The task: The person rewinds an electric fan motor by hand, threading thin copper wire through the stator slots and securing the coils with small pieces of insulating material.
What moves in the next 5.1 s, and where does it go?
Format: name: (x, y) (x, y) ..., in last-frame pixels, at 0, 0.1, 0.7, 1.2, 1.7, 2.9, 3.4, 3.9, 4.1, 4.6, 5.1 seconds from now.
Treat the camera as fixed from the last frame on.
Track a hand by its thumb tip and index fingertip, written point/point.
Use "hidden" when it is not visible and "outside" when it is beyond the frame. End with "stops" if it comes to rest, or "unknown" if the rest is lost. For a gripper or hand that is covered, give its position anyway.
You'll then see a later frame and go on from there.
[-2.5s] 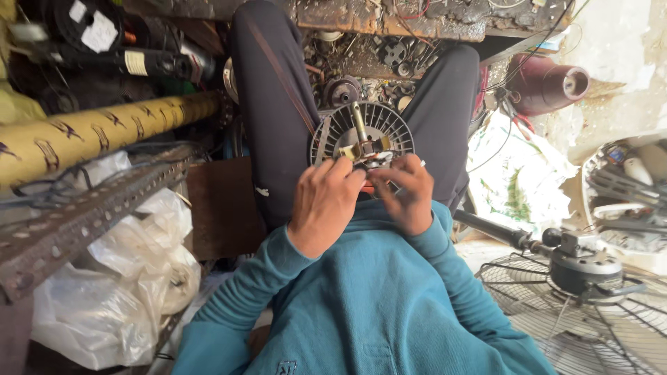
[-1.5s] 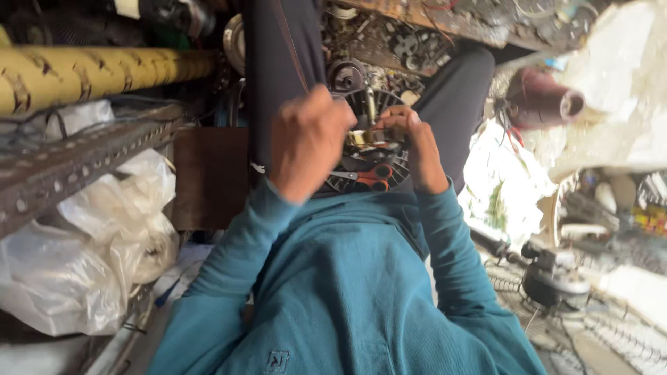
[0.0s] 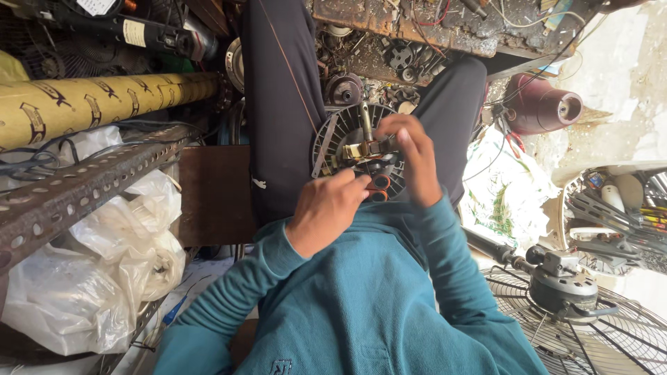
thin copper wire: (294, 81) (292, 79) (294, 76) (296, 73) (302, 70) (294, 74) (296, 82) (301, 24) outside (256, 41) (292, 76)
left hand: (369, 196)/(366, 180) (365, 198)/(366, 181) (385, 102)/(376, 105) (359, 158)/(355, 156) (367, 194)/(368, 184) (348, 136)/(338, 145) (362, 199)/(361, 197) (392, 121)/(379, 120) (371, 108)/(363, 108) (347, 130)/(336, 131) (363, 200)/(361, 186)
right hand: (401, 133)/(382, 135) (401, 151)/(403, 140) (386, 161)/(386, 166) (414, 124)/(377, 142) (371, 187)/(371, 170) (408, 121)/(379, 129) (369, 189)/(369, 176) (386, 165)/(384, 168) (381, 161)/(384, 167) (406, 122)/(375, 137) (369, 189)/(366, 173)

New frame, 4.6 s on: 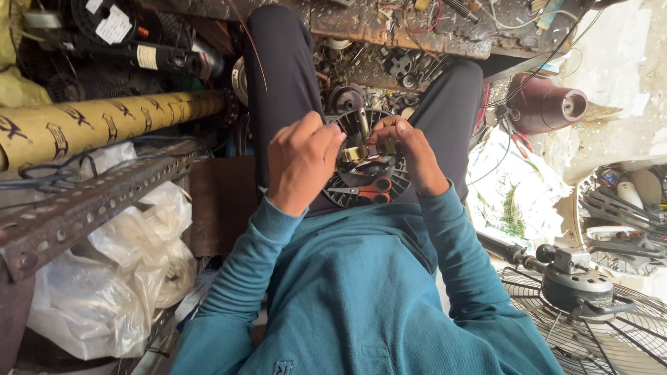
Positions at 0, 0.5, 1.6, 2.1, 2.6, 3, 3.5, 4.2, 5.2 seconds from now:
thin copper wire: (256, 57) (292, 87) (290, 79) (309, 92) (300, 70) (296, 84) (295, 82) (292, 80) (272, 75)
left hand: (345, 134)/(334, 136) (365, 201)/(363, 188) (354, 168)/(354, 171) (377, 181)/(370, 180) (350, 102)/(339, 107) (372, 207)/(373, 190) (385, 106)/(374, 108) (375, 199)/(373, 194) (340, 135)/(340, 139)
right hand: (403, 125)/(375, 141) (372, 192)/(368, 176) (392, 118)/(371, 137) (378, 183)/(380, 177) (402, 129)/(373, 143) (401, 144)/(393, 128) (389, 168)/(385, 173) (399, 139)/(396, 133) (403, 114)/(369, 138)

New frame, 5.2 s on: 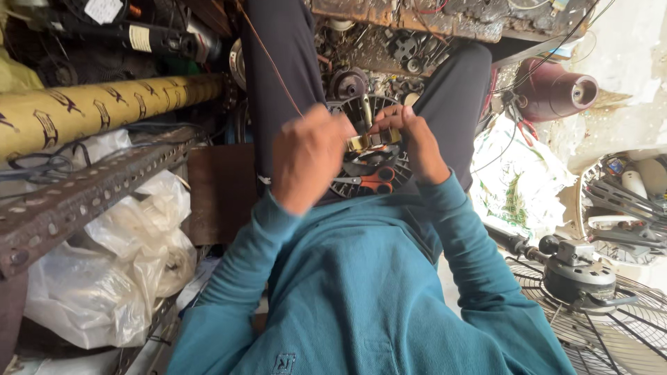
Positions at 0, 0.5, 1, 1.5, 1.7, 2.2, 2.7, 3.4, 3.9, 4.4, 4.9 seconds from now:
thin copper wire: (274, 68) (306, 88) (289, 77) (271, 66) (304, 85) (304, 114) (291, 99) (273, 79) (243, 94) (282, 110) (300, 122)
left hand: (345, 130)/(344, 133) (377, 191)/(370, 191) (390, 128)/(383, 130) (335, 121)/(332, 126) (376, 173)/(372, 175) (369, 186)/(363, 184) (397, 115)/(388, 116) (349, 120)/(344, 116) (346, 121)/(339, 105) (357, 177)/(357, 168) (363, 184)/(362, 175)
right hand: (409, 107)/(374, 132) (379, 185)/(379, 172) (383, 163)/(387, 167) (403, 111)/(374, 136) (405, 112)/(381, 125) (370, 181)/(372, 169) (391, 153)/(388, 157) (406, 164)/(394, 159) (402, 139)/(383, 158) (391, 125)/(376, 142) (369, 193)/(372, 185)

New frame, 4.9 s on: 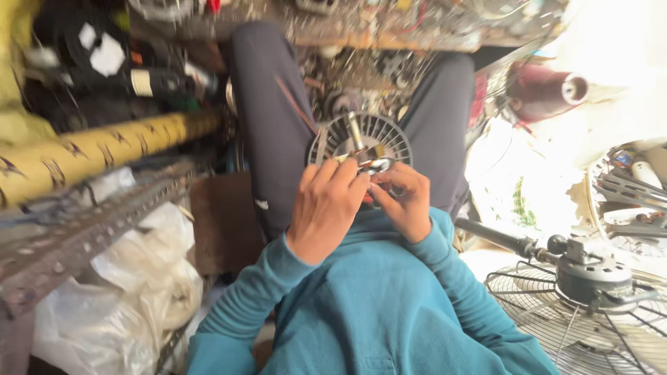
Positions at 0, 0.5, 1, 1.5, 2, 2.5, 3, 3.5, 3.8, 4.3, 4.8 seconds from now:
thin copper wire: (295, 104) (317, 84) (326, 120) (333, 122) (318, 111) (301, 99) (318, 112) (307, 108) (301, 105) (326, 113) (324, 110)
left hand: (364, 189)/(365, 178) (365, 138)/(354, 141) (396, 245)/(394, 231) (389, 242)/(387, 239) (421, 157)/(410, 152) (381, 174)/(371, 170) (387, 238)/(387, 227) (408, 129)/(396, 129) (377, 140)/(367, 140) (394, 248)/(395, 231) (405, 129)/(396, 130)
right hand: (369, 186)/(374, 179) (408, 175)/(394, 167) (442, 169)/(419, 162) (390, 228)/(392, 221) (410, 188)/(411, 191) (452, 165)/(406, 170) (390, 217)/(392, 211) (427, 188)/(432, 192) (451, 156)/(412, 153) (406, 224)/(397, 214) (426, 194)/(421, 194)

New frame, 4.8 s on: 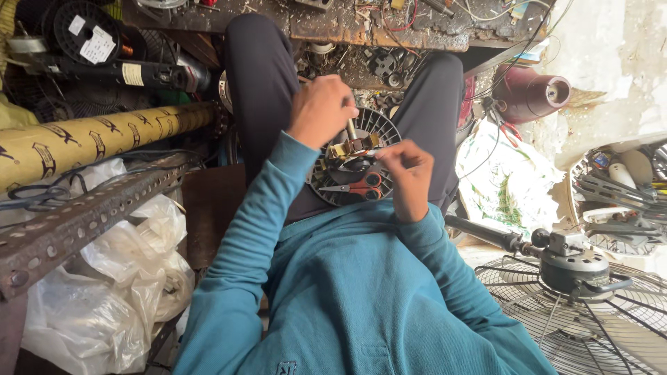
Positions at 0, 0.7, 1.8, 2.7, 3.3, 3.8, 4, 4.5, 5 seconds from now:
thin copper wire: (282, 90) (280, 90) (246, 85) (265, 84) (276, 83) (288, 97) (276, 88) (243, 62) (282, 96)
left hand: (354, 107)/(348, 109) (363, 199)/(360, 189) (325, 125)/(319, 128) (373, 107)/(368, 112) (342, 162)/(341, 164) (361, 167)/(360, 165) (370, 110)/(363, 113) (320, 120)/(312, 123) (356, 189)/(352, 179)
right hand: (382, 152)/(379, 155) (369, 156)/(365, 153) (388, 107)/(363, 125) (372, 162)/(375, 170) (380, 116)/(355, 136) (366, 171)/(370, 163) (371, 158)/(373, 163) (383, 107)/(359, 125) (358, 181)/(355, 166)

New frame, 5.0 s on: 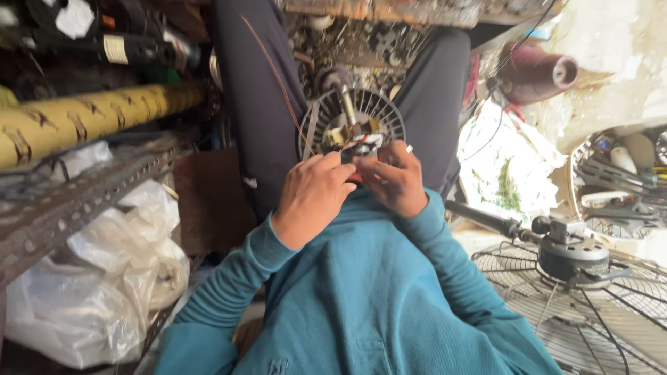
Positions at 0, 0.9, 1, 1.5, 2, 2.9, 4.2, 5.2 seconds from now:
thin copper wire: (279, 83) (274, 67) (276, 73) (292, 80) (284, 79) (271, 78) (272, 66) (293, 114)
small white insulating strip: (409, 149) hidden hidden hidden hidden (433, 129) (414, 150) hidden
left hand: (357, 183)/(353, 173) (343, 137)/(336, 144) (354, 159)/(350, 156) (360, 175)/(350, 178) (377, 135)/(369, 134) (364, 192)/(366, 169) (364, 195)/(359, 186) (346, 177)/(343, 180)
right hand: (359, 174)/(356, 159) (389, 97)/(363, 115) (387, 100)/(362, 120) (366, 174)/(373, 153) (369, 152)/(371, 152) (385, 139)/(390, 124) (370, 166)/(360, 157) (381, 124)/(359, 144)

